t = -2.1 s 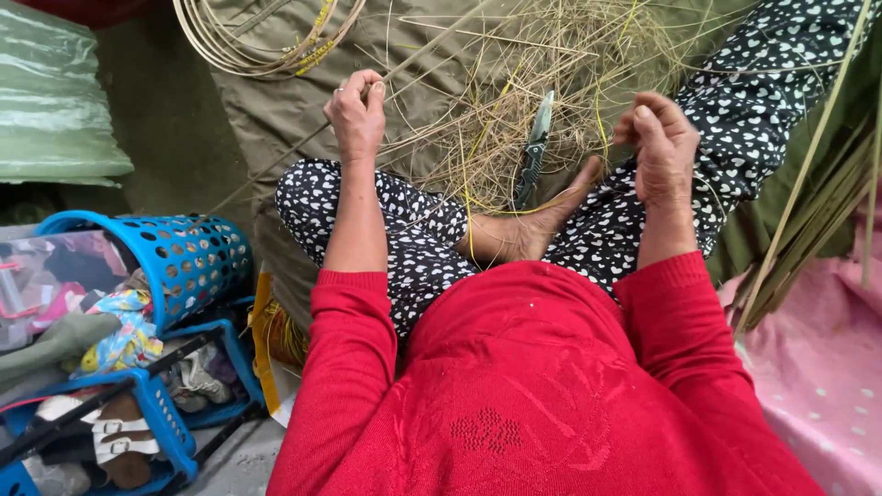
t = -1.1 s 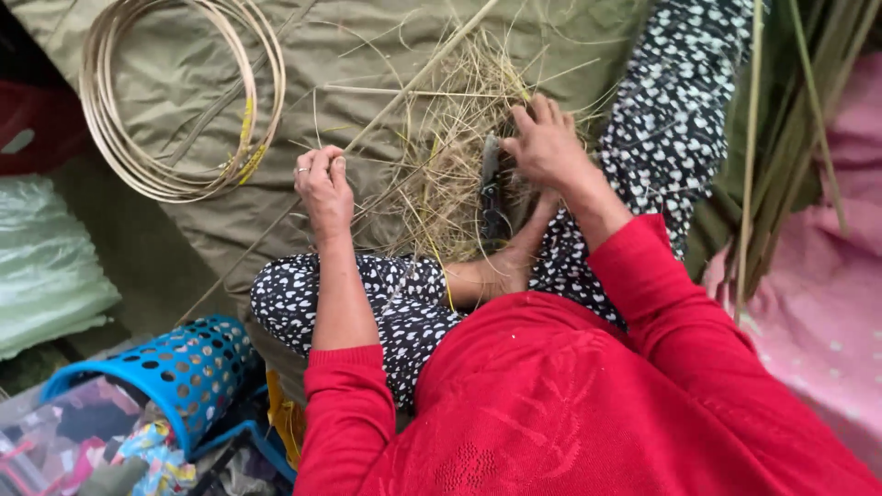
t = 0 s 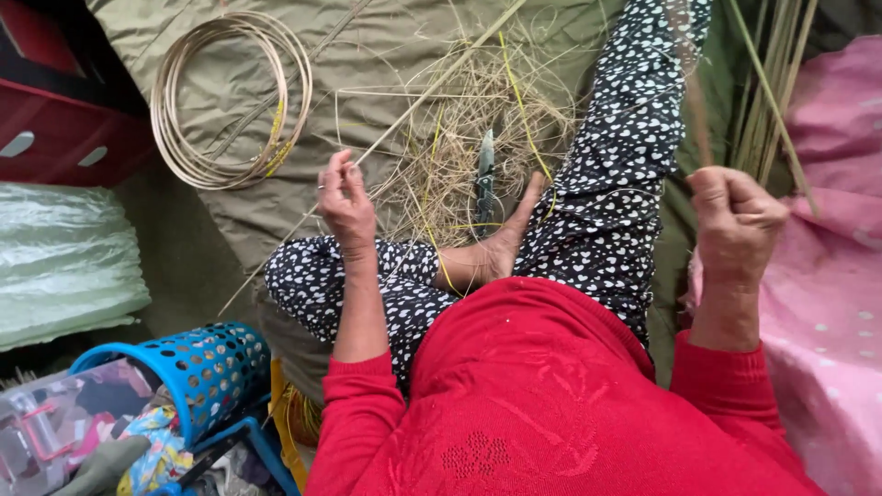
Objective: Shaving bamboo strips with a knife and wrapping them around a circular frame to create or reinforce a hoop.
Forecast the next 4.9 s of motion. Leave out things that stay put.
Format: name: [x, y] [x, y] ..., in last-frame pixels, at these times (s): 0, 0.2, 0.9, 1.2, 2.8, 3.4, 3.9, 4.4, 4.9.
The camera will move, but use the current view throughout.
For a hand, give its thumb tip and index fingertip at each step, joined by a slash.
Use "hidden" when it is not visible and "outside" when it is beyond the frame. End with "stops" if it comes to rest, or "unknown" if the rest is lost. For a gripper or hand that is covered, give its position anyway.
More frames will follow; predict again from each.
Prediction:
long thin bamboo strip: [400, 120] [358, 172] stops
long thin bamboo strip: [685, 48] [441, 140] [352, 225] [367, 232] [413, 293] [423, 291] [420, 297] [433, 294] [454, 288]
left hand: [353, 169]/[350, 152] [408, 196]/[401, 173] [370, 225]/[377, 212] [329, 236]/[333, 228] [322, 246]/[295, 235] [284, 238]/[300, 232] [387, 218]/[385, 235] [414, 214]/[417, 222] [423, 210]/[426, 225]
right hand: [702, 175]/[698, 175] [585, 205]/[584, 201] [474, 221]/[484, 228] [637, 155]/[641, 144] [574, 130]/[555, 126] [551, 125]/[538, 130] unknown

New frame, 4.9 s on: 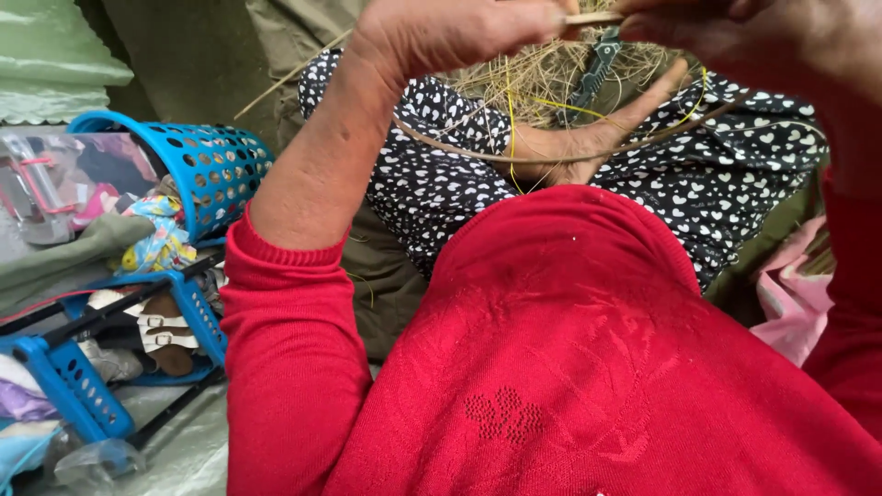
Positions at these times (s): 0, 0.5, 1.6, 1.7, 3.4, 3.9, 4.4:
long thin bamboo strip: [579, 158] [547, 134] [529, 180] [532, 183] [616, 42] outside outside
left hand: [554, 27]/[546, 53] outside [361, 7]/[383, 17] [365, 15]/[384, 27] [257, 123]/[258, 112] [240, 91]/[251, 93] [265, 38]/[269, 39]
right hand: [637, 29]/[631, 10] outside [721, 24]/[702, 48] [724, 20]/[705, 49] outside unknown

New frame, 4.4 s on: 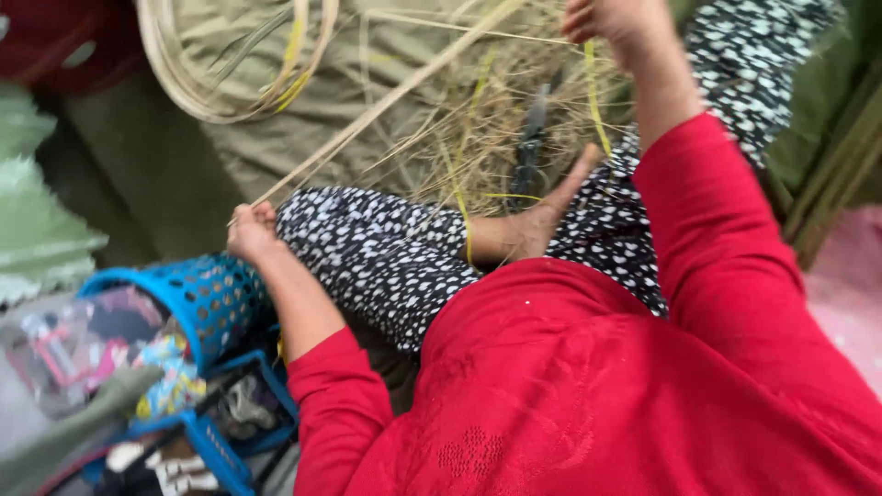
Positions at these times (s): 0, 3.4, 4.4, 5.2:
long thin bamboo strip: [434, 65] [431, 93] stops
long thin bamboo strip: hidden hidden [526, 195] [470, 312]
left hand: [240, 206]/[243, 206] [427, 111]/[486, 94] [54, 323]/[77, 287] [289, 252]/[300, 226]

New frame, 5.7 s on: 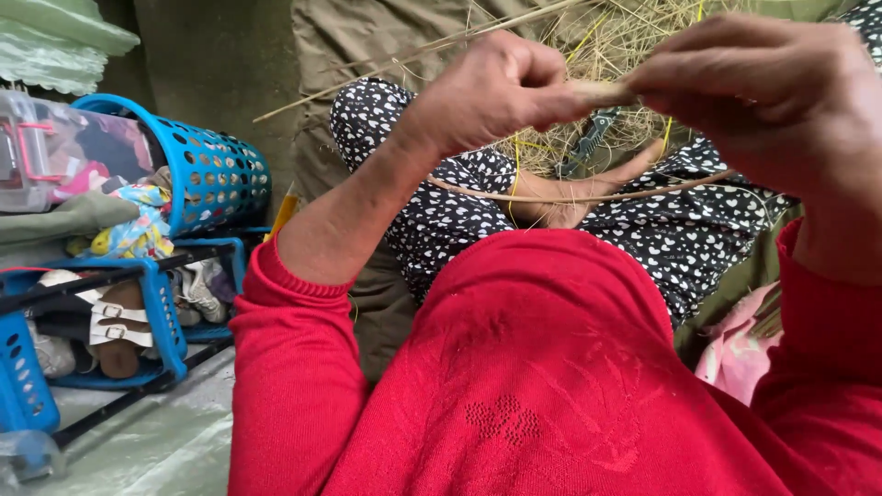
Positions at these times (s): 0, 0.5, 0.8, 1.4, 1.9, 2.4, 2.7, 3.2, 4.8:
long thin bamboo strip: [599, 198] [595, 196] [606, 190] [541, 223] [568, 245] [626, 244] [635, 241] [638, 240] [623, 233]
left hand: [596, 111]/[564, 121] [594, 160]/[607, 148] [621, 130]/[599, 154] [379, 35]/[399, 36] [429, 103]/[443, 105] [501, 114]/[511, 123] [530, 128]/[540, 139] [560, 129]/[571, 139] [456, 41]/[469, 43]
right hand: [649, 98]/[637, 86] [662, 133]/[648, 126] [674, 148]/[610, 134] [730, 27]/[683, 45] [763, 11]/[737, 48] [673, 16]/[668, 12] [643, 51]/[633, 43] [649, 76]/[644, 72] [812, 8]/[787, 8]

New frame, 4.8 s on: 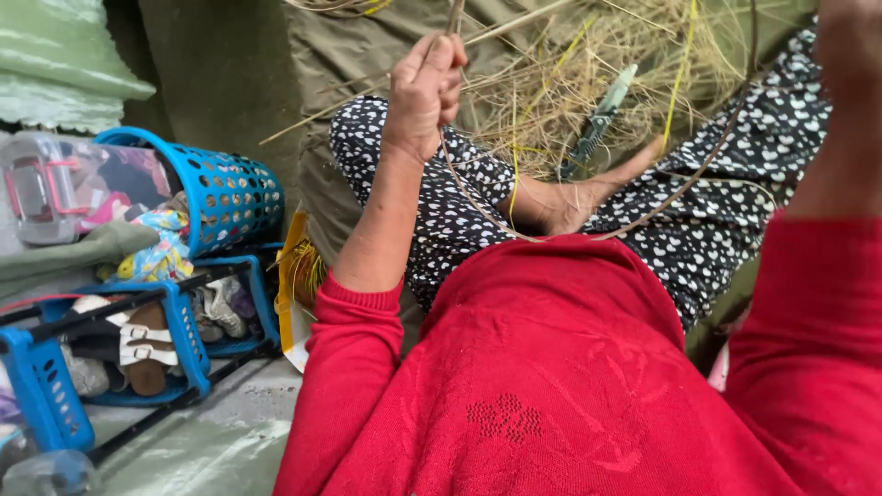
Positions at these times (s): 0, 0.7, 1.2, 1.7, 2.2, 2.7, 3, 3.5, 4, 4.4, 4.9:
long thin bamboo strip: [627, 229] [603, 229] [640, 236] [623, 241] [584, 229] [593, 243] [596, 255] [599, 254] [591, 257] [588, 257] [576, 233]
left hand: [449, 45]/[462, 47] [465, 89]/[482, 102] [525, 122]/[530, 128] [514, 80]/[526, 94] [451, 70]/[464, 76] [463, 89]/[474, 95] [464, 93]/[480, 97] [468, 94]/[483, 88] [459, 96]/[473, 85] [440, 106]/[452, 97] [378, 123]/[364, 92]
right hand: outside [826, 23]/[791, 72] [754, 17]/[761, 11] outside/[791, 16] [767, 51]/[761, 108] [771, 18]/[763, 60] [755, 31]/[737, 68] [746, 54]/[733, 76] [740, 94]/[719, 107] [736, 89]/[716, 98] [812, 74]/[788, 90]

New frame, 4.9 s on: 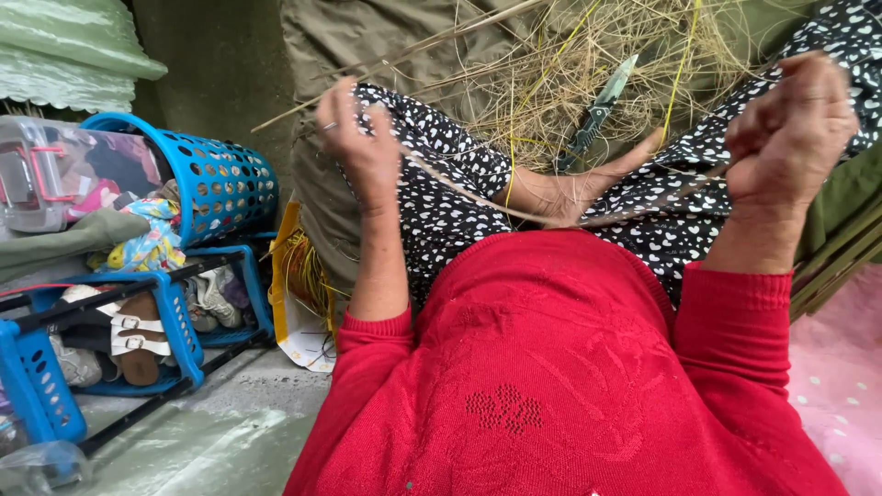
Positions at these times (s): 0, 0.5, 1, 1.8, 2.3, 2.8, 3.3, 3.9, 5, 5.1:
long thin bamboo strip: [572, 223] [599, 118] [556, 161] [536, 184] [514, 156] [508, 133] [493, 122] [458, 6] outside outside
left hand: [369, 109]/[354, 76] [245, 194]/[243, 200] [183, 248]/[177, 245] [11, 285]/outside [97, 204]/[66, 198] [361, 137]/[347, 123] [365, 137]/[351, 124] [431, 9]/[425, 5] [623, 228]/[624, 192] [657, 222]/[663, 188]
right hand: [816, 60]/[790, 77] [806, 47]/[799, 62] [822, 58]/[834, 59] outside outside [763, 103]/[768, 101] [756, 97]/[762, 94] [737, 97]/[736, 89] [863, 245]/[874, 248] [864, 242]/[876, 244]

